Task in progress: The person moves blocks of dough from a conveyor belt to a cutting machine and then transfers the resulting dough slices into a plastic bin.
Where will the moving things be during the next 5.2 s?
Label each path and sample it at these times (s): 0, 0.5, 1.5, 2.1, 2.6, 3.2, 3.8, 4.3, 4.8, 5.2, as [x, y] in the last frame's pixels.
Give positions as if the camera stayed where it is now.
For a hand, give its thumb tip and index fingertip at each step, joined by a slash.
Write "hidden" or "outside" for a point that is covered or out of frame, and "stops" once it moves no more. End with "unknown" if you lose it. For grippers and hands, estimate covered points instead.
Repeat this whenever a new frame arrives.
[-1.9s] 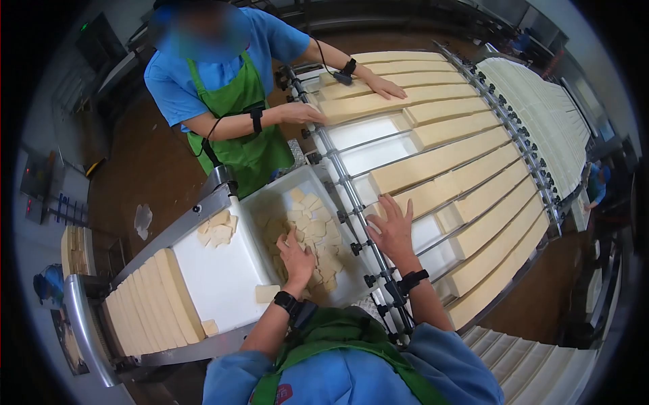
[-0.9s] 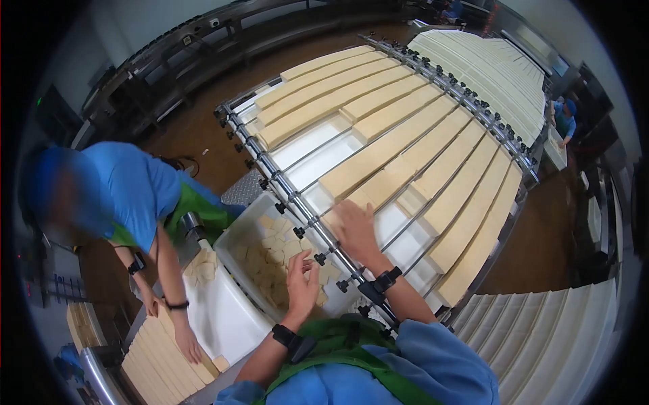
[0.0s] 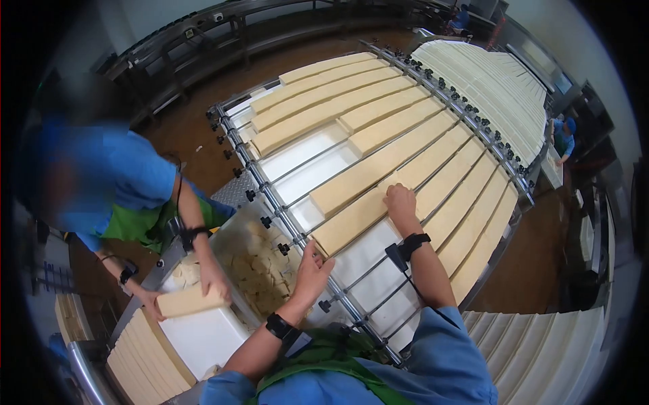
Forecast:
long pale dough block: [352, 222] [354, 219] [364, 211] [377, 200] stops
long pale dough block: hidden hidden hidden [159, 355] [159, 355] [159, 353] [160, 352] [169, 338] [192, 326] [316, 289]
thin square dough slice: hidden hidden [435, 190] [251, 288] hidden hidden hidden hidden hidden hidden
left hand: [332, 260]/[315, 240] [332, 257]/[318, 236] [341, 250]/[333, 232] [228, 331]/[227, 322] [208, 390]/[211, 390] [190, 377]/[175, 381] [190, 374]/[174, 379] [191, 368]/[172, 365] [202, 356]/[179, 348] [285, 324]/[266, 297]
right hand: [388, 197]/[390, 198] [391, 194]/[391, 193] [442, 201]/[449, 196] [269, 280]/[264, 265] [171, 351]/[168, 349] [148, 322]/[141, 311] [145, 321]/[141, 308] [165, 303]/[166, 288] [196, 299]/[202, 282] [363, 239]/[380, 229]

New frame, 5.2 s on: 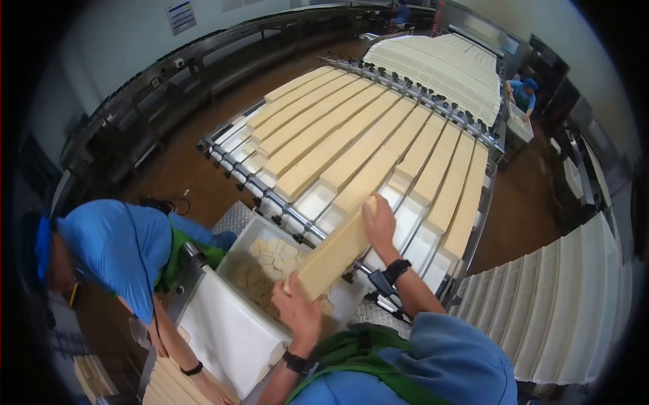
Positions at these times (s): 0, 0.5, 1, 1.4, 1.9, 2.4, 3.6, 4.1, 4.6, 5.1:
long pale dough block: [336, 251] [365, 227] [370, 219] [376, 211] [386, 199] stops
long pale dough block: [202, 381] [202, 381] [202, 381] [202, 381] [202, 381] [213, 365] [243, 336] [377, 253] [399, 228] [410, 216]
small dough end slice: hidden hidden hidden hidden hidden hidden hidden hidden [378, 265] [339, 280]
left hand: [316, 297]/[294, 273] [355, 251]/[339, 233] [352, 242]/[331, 225] [342, 253]/[331, 236] [240, 351]/[228, 346] [230, 399]/outside [245, 373]/[220, 369] [365, 301]/[346, 274] [378, 261]/[367, 243] [337, 286]/[328, 265]
right hand: [363, 205]/[374, 194] [377, 188]/[391, 187] [383, 195]/[396, 181] [352, 248]/[350, 224] [272, 280]/[258, 263] [173, 360]/[163, 352] [233, 315]/[237, 297] [408, 206]/[412, 200] [394, 228]/[402, 207] [382, 260]/[379, 237]

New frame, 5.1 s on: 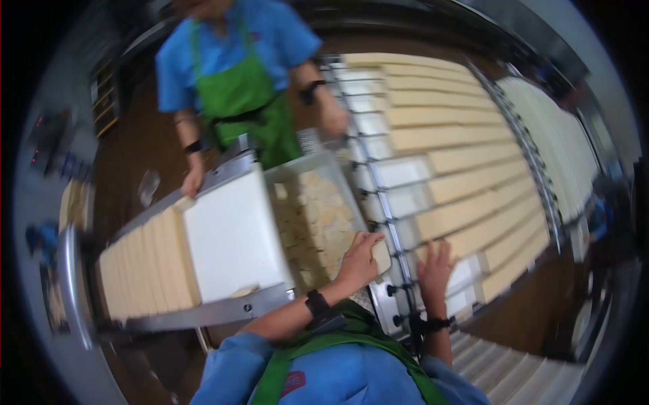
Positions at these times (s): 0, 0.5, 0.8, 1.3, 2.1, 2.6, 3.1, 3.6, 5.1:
long pale dough block: [178, 255] [195, 254] [202, 253] [215, 249] [271, 244] [429, 287] [442, 282] [458, 275] hidden
long pale dough block: [136, 275] [136, 275] [136, 275] [136, 275] hidden hidden hidden hidden [164, 264]
small dough end slice: hidden hidden hidden hidden hidden hidden [422, 303] [402, 292] hidden
left hand: [374, 260]/[381, 237] [198, 302]/[178, 305] [198, 294]/[177, 296] [202, 290]/[180, 289] [244, 280]/[220, 261] [402, 324]/[408, 291] [429, 301]/[432, 274] [394, 290]/[414, 270] [197, 298]/[177, 298]
right hand: [420, 264]/[432, 242] [230, 239]/[220, 223] [173, 227]/[167, 215] [182, 218]/[185, 206] [284, 226]/[304, 211] [477, 266]/[485, 264] [449, 282]/[469, 266] [421, 306]/[420, 295] [181, 237]/[174, 222]

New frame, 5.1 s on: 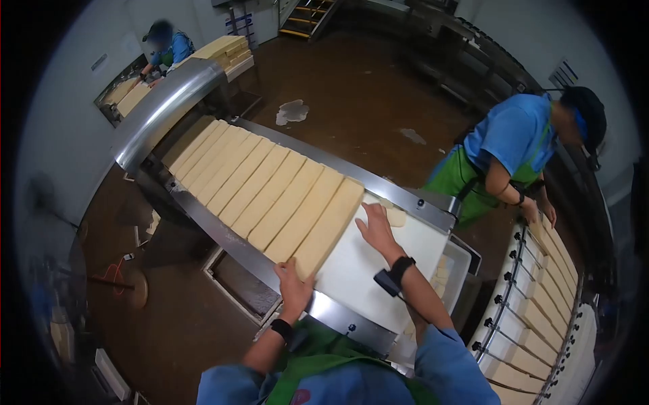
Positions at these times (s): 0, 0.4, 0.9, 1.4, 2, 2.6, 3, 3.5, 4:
long pale dough block: [328, 229] [328, 229] [369, 255] [397, 284] outside outside outside outside outside
small dough end slice: hidden hidden hidden hidden hidden hidden outside [435, 364] [423, 347]
left hand: [313, 277]/[292, 258] [319, 276]/[296, 254] [339, 282]/[331, 255] [353, 293]/[357, 268] outside outside outside [430, 362]/[447, 353] [424, 339]/[433, 321]
right hand: [357, 221]/[362, 203] [345, 193]/[356, 184] [402, 232]/[416, 230] [429, 283]/[449, 283] outside outside outside outside outside

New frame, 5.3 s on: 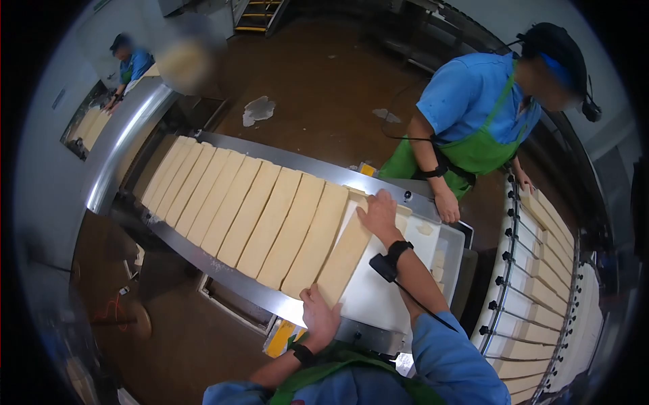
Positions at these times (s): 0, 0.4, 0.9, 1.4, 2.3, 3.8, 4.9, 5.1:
long pale dough block: [344, 258] [375, 272] [460, 290] [508, 298] [531, 307] hidden [532, 311] [532, 311]
long pale dough block: [290, 232] hidden hidden hidden hidden [328, 250] [460, 303] [505, 322]
left hand: [340, 305]/[316, 285] [356, 306]/[345, 275] [436, 306]/[445, 285] [508, 308]/[523, 288] [493, 294]/[500, 283] [329, 298]/[303, 282] [409, 312]/[412, 289] [466, 320]/[482, 301]
right hand: [358, 211]/[370, 202] [418, 246]/[431, 239] [508, 294]/[518, 292] [528, 302]/[531, 304] [511, 300]/[520, 285] [341, 204]/[349, 192] [481, 294]/[492, 292] [523, 320]/[529, 322]

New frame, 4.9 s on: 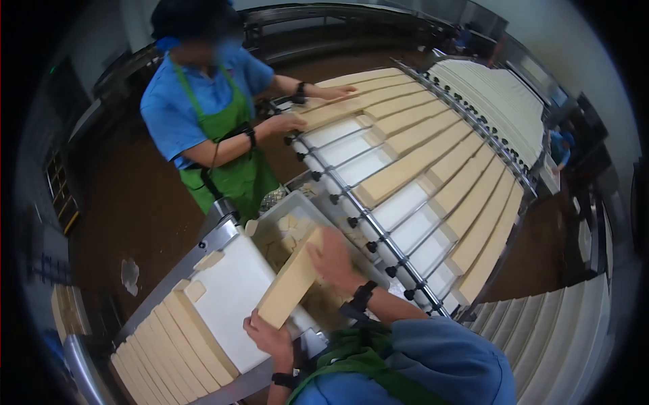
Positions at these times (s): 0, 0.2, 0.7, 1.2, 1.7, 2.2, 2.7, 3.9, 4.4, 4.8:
long pale dough block: [292, 280] [355, 237] [393, 209] [406, 201] [415, 194] stops
long pale dough block: [199, 339] [199, 339] [199, 339] [199, 339] [199, 339] [199, 339] [199, 339] [243, 309] [256, 309] [339, 253]
small dough end slice: hidden hidden hidden [384, 217] [359, 232] [314, 289] hidden hidden hidden hidden
left hand: [281, 321]/[254, 311] [325, 276]/[308, 256] [388, 234]/[376, 204] [390, 216]/[377, 193] [352, 238]/[351, 218] [312, 294]/[302, 275] [247, 354]/[230, 351] [241, 357]/[216, 359] [255, 349]/[229, 342] [319, 296]/[305, 276]
right hand: [310, 245]/[320, 229] [389, 202]/[399, 193] [411, 180]/[422, 184] [405, 192]/[418, 180] [380, 224]/[375, 209] [378, 220]/[374, 218] [350, 232]/[345, 213] [208, 282]/[209, 266] [248, 283]/[257, 263] [389, 224]/[402, 210]

